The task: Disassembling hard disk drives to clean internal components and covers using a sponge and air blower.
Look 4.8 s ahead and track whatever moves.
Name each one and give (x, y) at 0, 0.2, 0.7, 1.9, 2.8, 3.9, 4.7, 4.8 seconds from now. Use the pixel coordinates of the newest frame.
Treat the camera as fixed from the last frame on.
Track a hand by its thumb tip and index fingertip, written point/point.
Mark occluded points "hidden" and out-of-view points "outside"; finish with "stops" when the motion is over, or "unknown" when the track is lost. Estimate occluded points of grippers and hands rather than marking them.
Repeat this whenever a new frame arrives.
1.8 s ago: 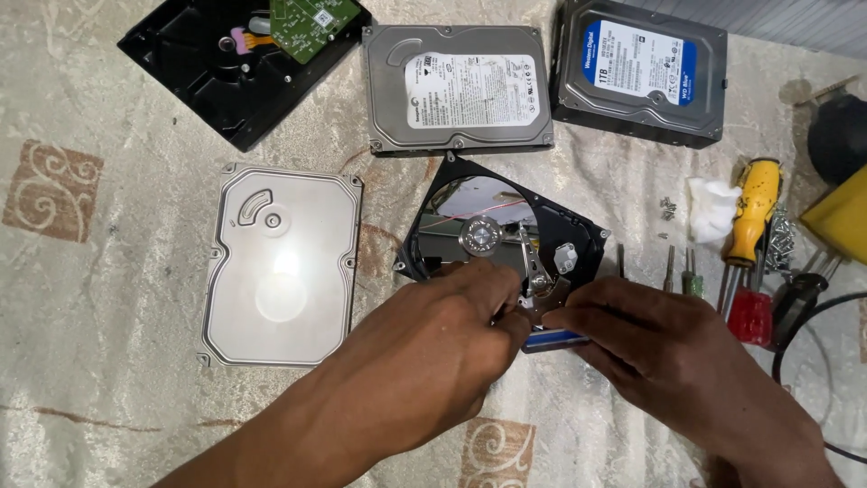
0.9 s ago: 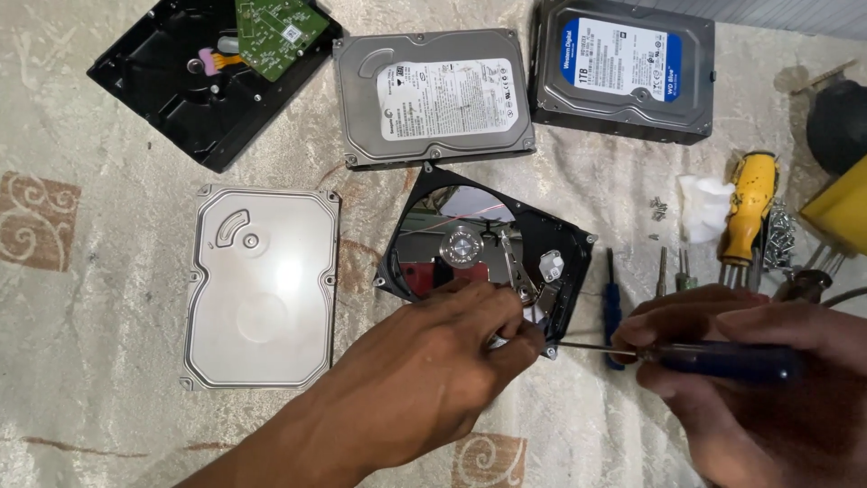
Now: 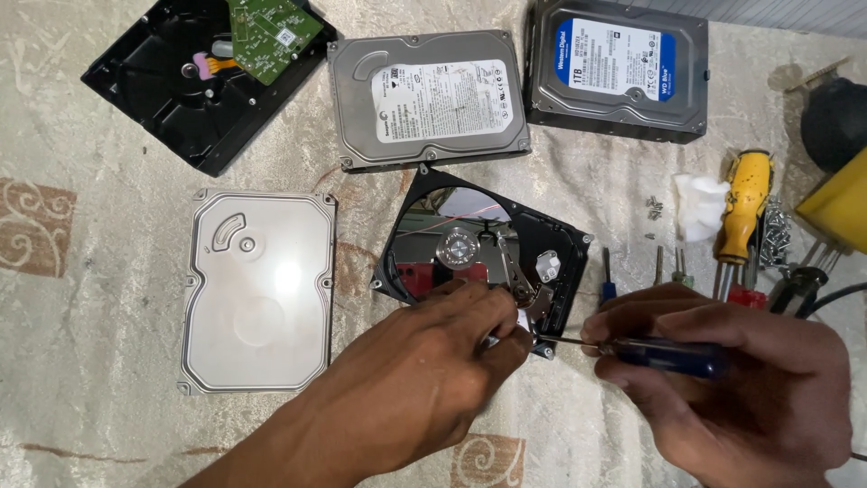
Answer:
dark blue-handled screwdriver: (630, 351) (627, 353) (612, 360) (613, 360) (632, 378) (629, 406) (607, 379) (603, 375)
open hard drive with exposed platter: (482, 260) (482, 260) (481, 259) (480, 271) (486, 274) (491, 284) (484, 264) (482, 264)
left hand: (490, 365)/(502, 352) (485, 368)/(508, 350) (480, 370)/(519, 333) (563, 364)/(563, 351) (592, 378)/(581, 360) (586, 367)/(557, 374) (512, 338)/(508, 330) (516, 337)/(522, 316)
right hand: (605, 384)/(664, 333) (602, 391)/(649, 339) (629, 390)/(626, 344) (604, 392)/(607, 321) (583, 420)/(658, 343) (700, 475)/(583, 402) (675, 439)/(617, 421) (664, 437)/(620, 417)

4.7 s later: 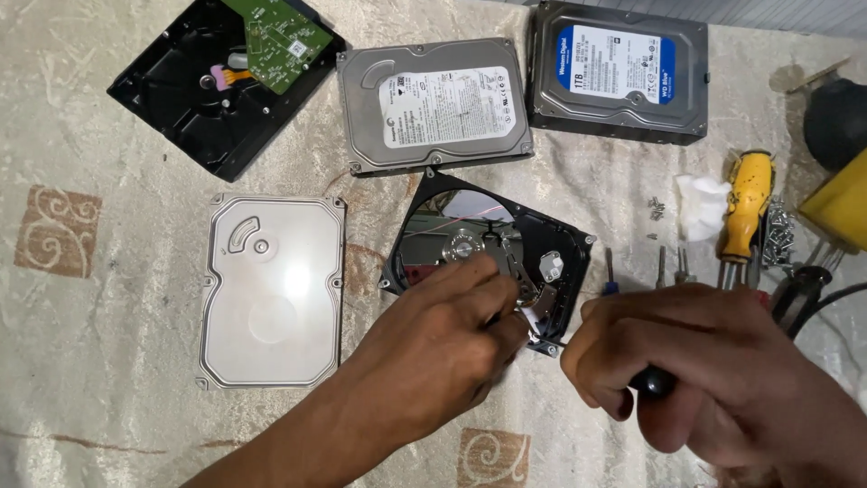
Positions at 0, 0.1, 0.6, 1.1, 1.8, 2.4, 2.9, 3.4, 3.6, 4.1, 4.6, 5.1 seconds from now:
dark blue-handled screwdriver: (603, 365) (599, 361) (610, 358) (618, 358) (607, 357) (572, 348) (572, 352) (568, 360) (566, 363) stops
left hand: (516, 332)/(512, 324) (520, 331)/(525, 311) (524, 332)/(513, 325) (507, 341)/(516, 322) (480, 334)/(489, 277) (424, 333)/(461, 292) (425, 328)/(453, 291) (453, 333)/(417, 305) (468, 300)/(423, 247) (494, 310)/(479, 253) (497, 305)/(455, 233) (504, 318)/(456, 284)
right hand: (662, 414)/(615, 407) (653, 413)/(618, 404) (660, 394)/(626, 392) (689, 384)/(622, 353) (548, 353)/(555, 293) (532, 333)/(522, 262) (537, 330)/(519, 260) (529, 339)/(513, 270) (524, 343)/(512, 272) (530, 338)/(512, 275) stops

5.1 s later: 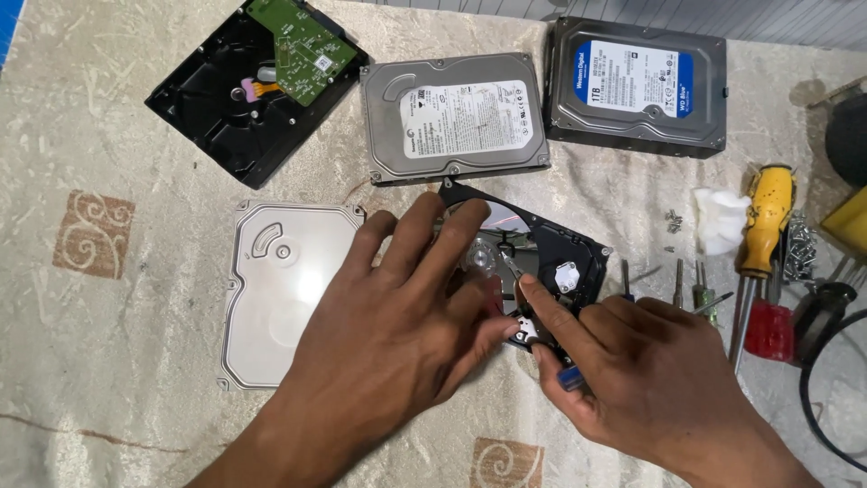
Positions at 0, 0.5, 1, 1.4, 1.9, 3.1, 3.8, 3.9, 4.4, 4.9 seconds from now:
dark blue-handled screwdriver: (574, 377) (578, 373) (579, 370) (638, 349) (662, 352) (640, 362) (640, 361) (640, 361) (639, 361) (630, 358)
open hard drive with exposed platter: (505, 271) (506, 271) (507, 271) (504, 269) (512, 267) stops
left hand: (514, 326)/(467, 291) (473, 276)/(450, 199) (465, 282)/(454, 203) (510, 314)/(481, 272) (541, 331)/(505, 269) (521, 310)/(490, 267) (545, 357)/(527, 270) (544, 356)/(526, 271) (544, 358)/(528, 270) (513, 316)/(492, 233)
right hand: (543, 345)/(523, 282) (545, 342)/(529, 275) (557, 331)/(529, 271) (623, 302)/(594, 241) (636, 298)/(621, 241) (638, 305)/(596, 259) (634, 305)/(596, 257) (630, 306)/(596, 259) (638, 307)/(593, 261) (630, 321)/(585, 268)

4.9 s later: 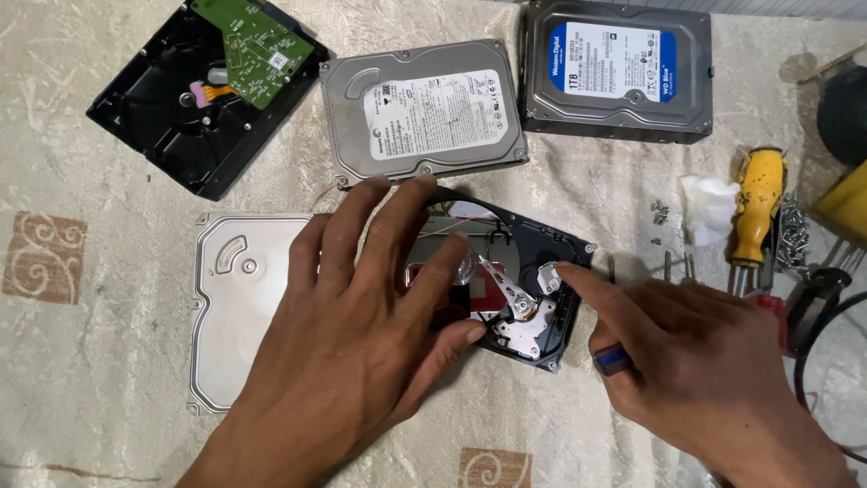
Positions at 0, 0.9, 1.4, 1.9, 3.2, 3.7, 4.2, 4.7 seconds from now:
dark blue-handled screwdriver: (614, 359) (593, 382) (576, 378) (578, 380) (591, 402) (597, 400) (598, 395) (665, 346)
open hard drive with exposed platter: (488, 275) (483, 276) (481, 275) (480, 275) (469, 282) (465, 282) (471, 278) (477, 275)
left hand: (484, 327)/(458, 238) (481, 335)/(433, 287) (480, 337)/(425, 291) (477, 336)/(427, 285) (455, 313)/(428, 262) (469, 328)/(414, 275) (497, 338)/(442, 268) (511, 348)/(458, 265)
right hand: (613, 319)/(564, 267) (606, 352)/(536, 298) (596, 354)/(513, 296) (586, 349)/(510, 295) (591, 339)/(513, 302) (595, 336)/(521, 299) (596, 333)/(529, 293) (656, 322)/(609, 237)

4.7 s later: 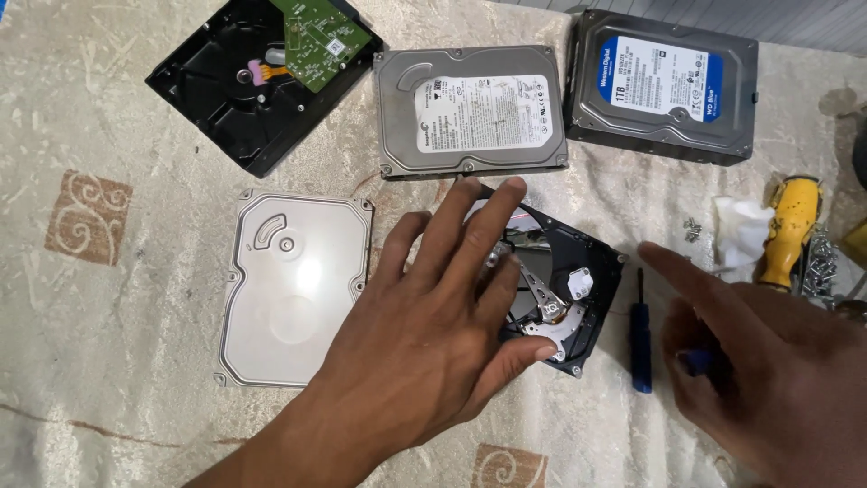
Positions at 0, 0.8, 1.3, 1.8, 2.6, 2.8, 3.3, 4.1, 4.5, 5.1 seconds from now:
dark blue-handled screwdriver: (698, 361) (647, 381) stops
yellow sponge: (856, 244) (856, 244) outside (777, 258) (553, 234) (579, 203) (583, 235) (572, 234) (516, 221) (524, 212)
open hard drive with exposed platter: (522, 274) (538, 278) (531, 277) (512, 272) (503, 269) (505, 270) (505, 271) (505, 270) (508, 272) (516, 274)
left hand: (553, 348)/(501, 263) (550, 366)/(511, 284) (544, 348)/(517, 261) (527, 344)/(475, 296) (509, 338)/(468, 257) (506, 338)/(463, 261) (523, 355)/(492, 249) (543, 353)/(470, 242) (528, 344)/(466, 265) (521, 345)/(467, 260)
right hand: (689, 337)/(650, 249) (743, 267)/(774, 220) outside (770, 262)/(804, 209) (546, 272)/(527, 225) (560, 218)/(577, 185) (546, 262)/(582, 235) (542, 246)/(549, 218) (502, 245)/(491, 190) (517, 236)/(503, 195)

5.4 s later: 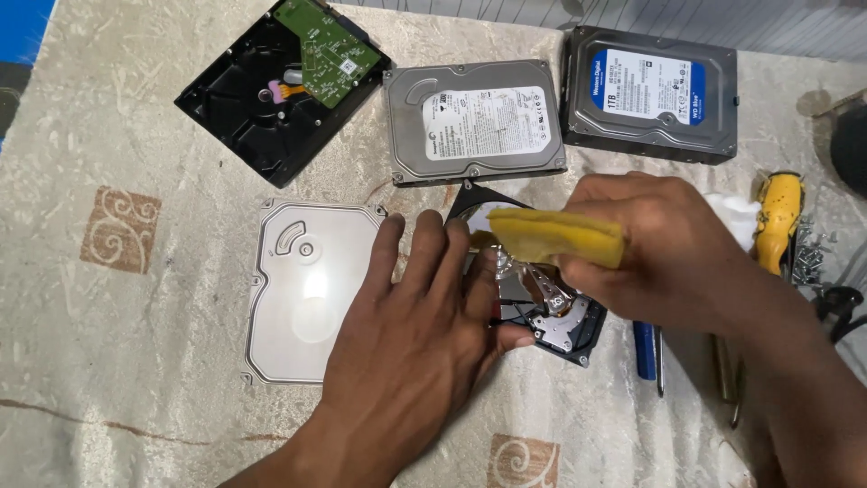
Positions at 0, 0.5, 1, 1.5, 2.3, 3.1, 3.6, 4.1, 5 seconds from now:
yellow sponge: (555, 237) (552, 199) (547, 201) (557, 196) (509, 202) (552, 226) (548, 209) (559, 191) (518, 196)
left hand: (531, 335)/(481, 246) (524, 285)/(486, 238) (463, 259)/(452, 218) (521, 277)/(479, 258) (489, 275)/(495, 253) (503, 271)/(481, 267) (477, 286)/(489, 243) (520, 284)/(480, 246) (516, 275)/(484, 246)
right hand: (569, 258)/(560, 253) (545, 241)/(540, 184) (547, 232)/(537, 191) (550, 231)/(546, 185) (511, 216)/(513, 211) (566, 259)/(563, 245) (556, 246)/(551, 214) (556, 234)/(554, 176) (516, 227)/(506, 177)

